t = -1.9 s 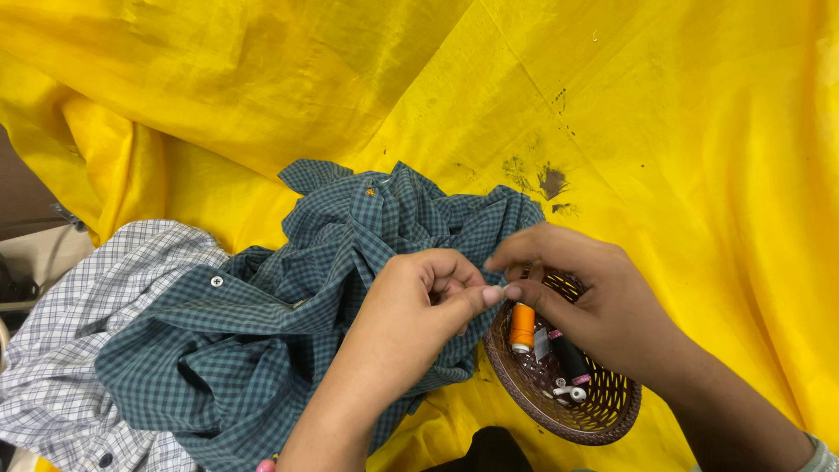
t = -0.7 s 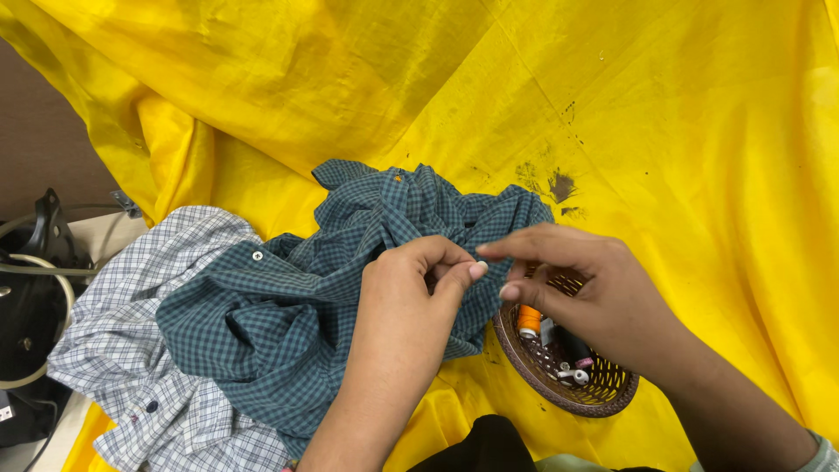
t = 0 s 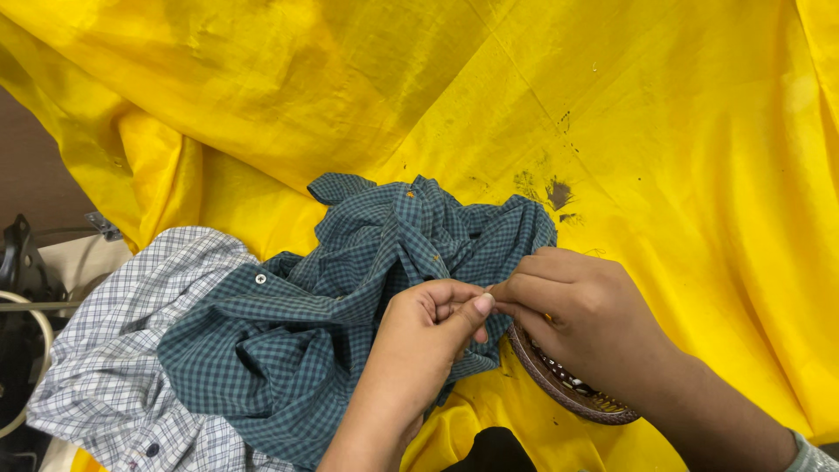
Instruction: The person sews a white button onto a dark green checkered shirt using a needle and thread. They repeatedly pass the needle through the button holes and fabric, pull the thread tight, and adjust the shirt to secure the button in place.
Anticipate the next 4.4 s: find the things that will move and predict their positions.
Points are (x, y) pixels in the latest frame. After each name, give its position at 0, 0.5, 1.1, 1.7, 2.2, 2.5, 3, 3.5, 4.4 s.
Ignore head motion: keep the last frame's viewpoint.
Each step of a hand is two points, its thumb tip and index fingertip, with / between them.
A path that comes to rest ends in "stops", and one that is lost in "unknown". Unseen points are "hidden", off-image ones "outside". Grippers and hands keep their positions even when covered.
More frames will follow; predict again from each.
sewing needle with thread: (490, 294) (488, 279) (484, 271) (473, 273) (444, 282) (435, 303) (395, 288) (393, 305) (416, 342)
left hand: (489, 300)/(496, 306) (473, 283)/(477, 284) (479, 278)/(491, 297) (462, 269)/(470, 285) (443, 266)/(450, 281) (430, 295)/(430, 299) (386, 288)/(389, 295) (379, 320)/(384, 340) (398, 377)/(415, 360)
right hand: (501, 310)/(501, 300) (523, 270)/(513, 291) (491, 285)/(487, 277) (473, 286)/(503, 288) (437, 307)/(471, 308) (431, 335)/(465, 342) (449, 363)/(447, 326) (642, 185)/(634, 180) (452, 358)/(433, 318)

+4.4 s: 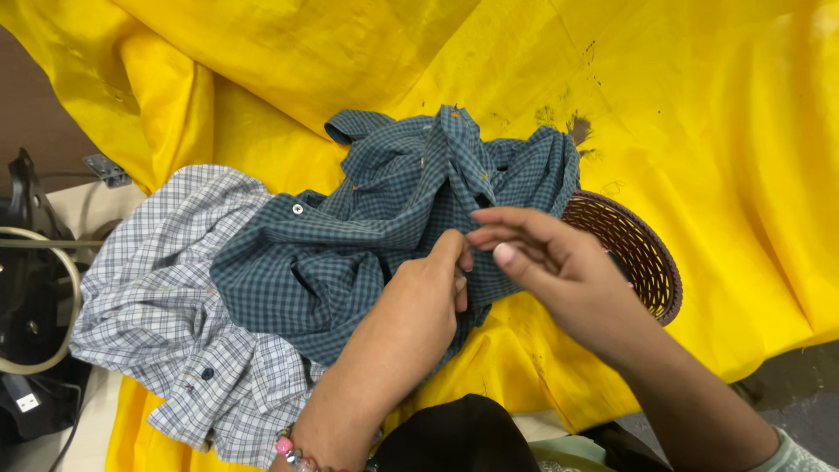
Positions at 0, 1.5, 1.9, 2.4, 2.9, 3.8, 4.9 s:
dark green checkered shirt: (393, 236) (393, 236) (393, 236) (424, 253) (386, 246) (394, 273) (391, 274)
sewing needle with thread: (468, 241) (506, 229) (532, 170) (549, 110) (530, 56) outside (487, 79)
left hand: (451, 273)/(465, 260) (456, 226)/(449, 200) (410, 145)/(420, 95) (422, 77)/(428, 101) (319, 23)/(302, 93) (485, 36)/(478, 61) (456, 55)/(461, 79)
right hand: (503, 256)/(481, 223) (516, 233)/(507, 234) (527, 187)/(508, 179) (543, 137)/(541, 129) (536, 91)/(523, 91) (558, 29)/(543, 5) (487, 115)/(475, 94)

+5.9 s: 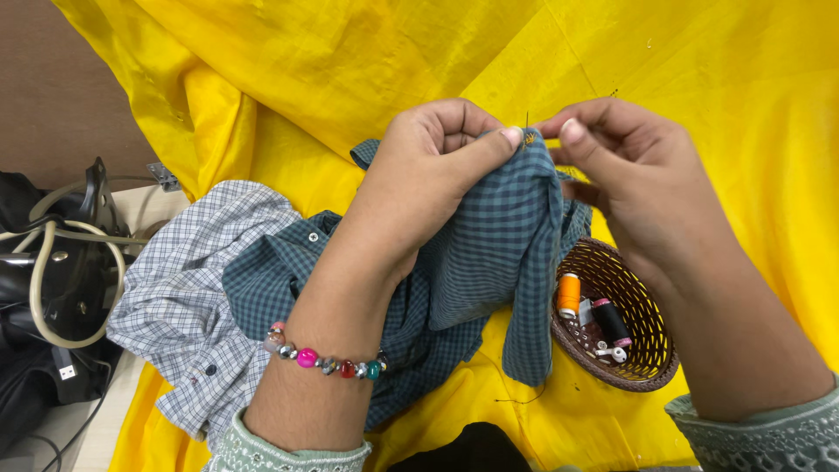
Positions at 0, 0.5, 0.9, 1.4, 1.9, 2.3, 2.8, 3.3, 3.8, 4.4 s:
dark green checkered shirt: (452, 269) (454, 269) (407, 266) (422, 259) (424, 246) (413, 249) (410, 250) (398, 251) (379, 265) (379, 265)
sewing needle with thread: (527, 123) (554, 138) (580, 254) (665, 301) hidden hidden hidden hidden hidden (527, 158)
white button: hidden hidden hidden hidden hidden hidden hidden hidden (575, 226) (518, 153)
left hand: (516, 134)/(511, 145) (514, 164)/(508, 176) (365, 211)/(368, 219) (425, 205)/(427, 211) (519, 276)/(506, 273) (497, 267)/(484, 257) (487, 258)/(477, 244) (476, 251)/(468, 235) (488, 224)/(482, 219) (503, 153)/(526, 183)
right hand: (565, 127)/(554, 130) (556, 127)/(567, 115) (585, 248)/(579, 248) (669, 303)/(666, 305) (616, 338)/(612, 336) (609, 344)/(603, 336) (604, 352)/(602, 350) (608, 346)/(600, 344) (592, 226)/(582, 233) (541, 159)/(538, 154)

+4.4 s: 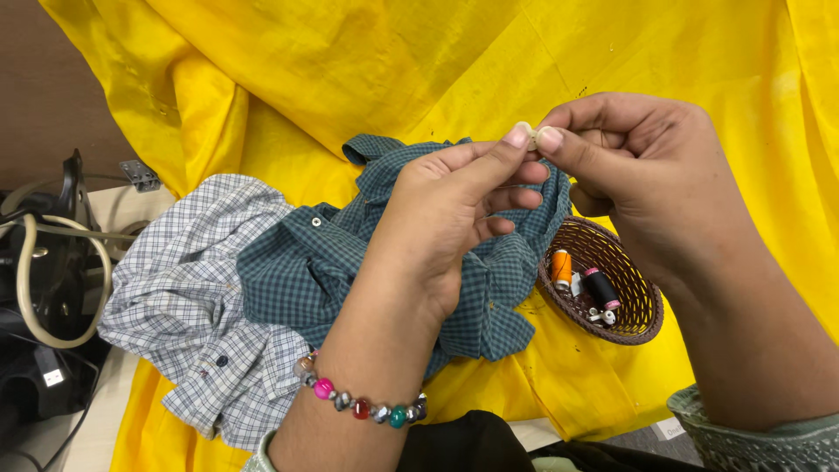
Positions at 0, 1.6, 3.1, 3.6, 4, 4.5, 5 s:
dark green checkered shirt: (374, 249) (374, 249) (408, 271) (406, 271) (409, 269) (426, 258) (439, 261)
sewing needle with thread: (535, 139) (502, 110) hidden hidden hidden (525, 129) (516, 136)
white button: (527, 135) (498, 126) (408, 255) (431, 259) (433, 247) (490, 118) (500, 132)
left hand: (516, 134)/(533, 163) (489, 135)/(493, 119) (406, 254)/(402, 249) (434, 264)/(427, 258) (439, 253)/(442, 235) (496, 133)/(489, 103) (503, 142)/(500, 112)
right hand: (549, 139)/(542, 136) (510, 136)/(489, 98) unknown

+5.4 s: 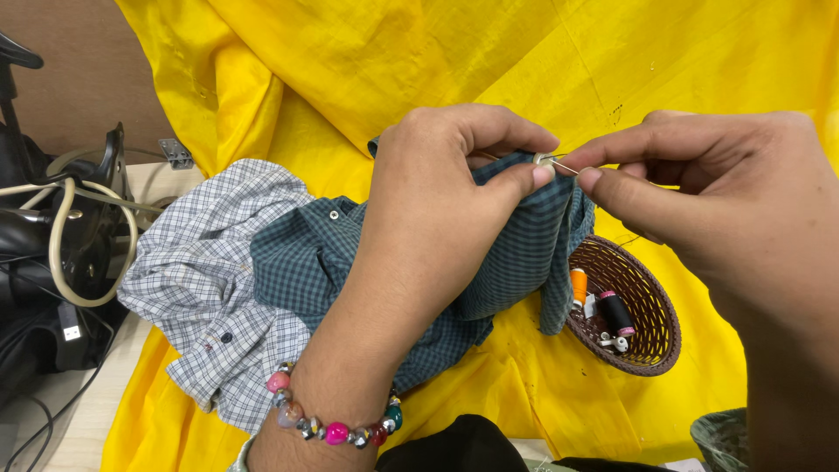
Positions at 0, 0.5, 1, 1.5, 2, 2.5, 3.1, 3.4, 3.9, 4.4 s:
dark green checkered shirt: (472, 275) (468, 278) (388, 256) (397, 255) (416, 259) (415, 258) (424, 247) (447, 227) (467, 221) (469, 221)
sewing needle with thread: (564, 167) (562, 178) (550, 212) (542, 232) (534, 251) (527, 269) (543, 253) (543, 251) (546, 240) (556, 244)
white button: (543, 161) (540, 170) (537, 209) (531, 232) (526, 253) (522, 271) (540, 261) (543, 258) (564, 243) (578, 253)
left hand: (549, 171)/(546, 140) (547, 178)/(544, 150) (538, 204)/(545, 208) (528, 245)/(528, 252) (520, 280)/(540, 259) (515, 270)/(529, 251) (538, 263)/(549, 234) (540, 259)/(550, 225) (562, 245)/(571, 213) (574, 255)/(581, 225)
right hand: (592, 181)/(579, 161) (590, 188)/(575, 169) (579, 219)/(575, 215) (554, 233)/(550, 243) (546, 257)/(551, 269) (548, 280)/(536, 274) (545, 271)/(546, 249) (548, 268)/(544, 257) (564, 235)/(538, 249) (568, 242)/(533, 254)

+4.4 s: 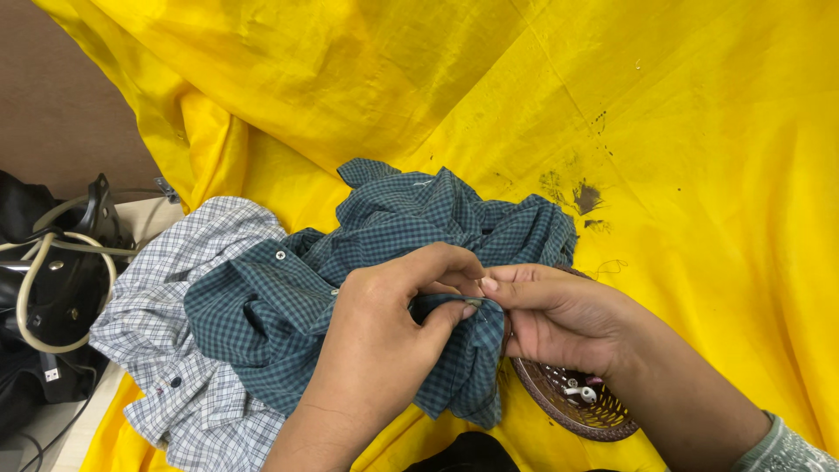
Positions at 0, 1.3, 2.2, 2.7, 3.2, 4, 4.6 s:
dark green checkered shirt: (367, 269) (344, 289) (401, 317) (421, 312) (395, 301) (384, 324) (390, 327)
sewing needle with thread: (480, 281) (471, 270) (613, 191) (682, 207) (681, 209) (464, 268) (463, 276)
white button: (473, 303) (451, 297) (372, 290) (409, 272) (431, 268) (444, 294) (437, 301)
left hand: (470, 305)/(477, 272) (451, 306)/(451, 275) (363, 297)/(375, 263) (397, 269)/(401, 247) (425, 269)/(419, 246) (443, 295)/(447, 258) (436, 294)/(435, 265)
right hand: (488, 280)/(459, 290) (467, 282)/(453, 275) (612, 187)/(618, 187) (683, 206)/(689, 207) (684, 201)/(690, 198) (465, 280)/(457, 263) (474, 286)/(466, 277)

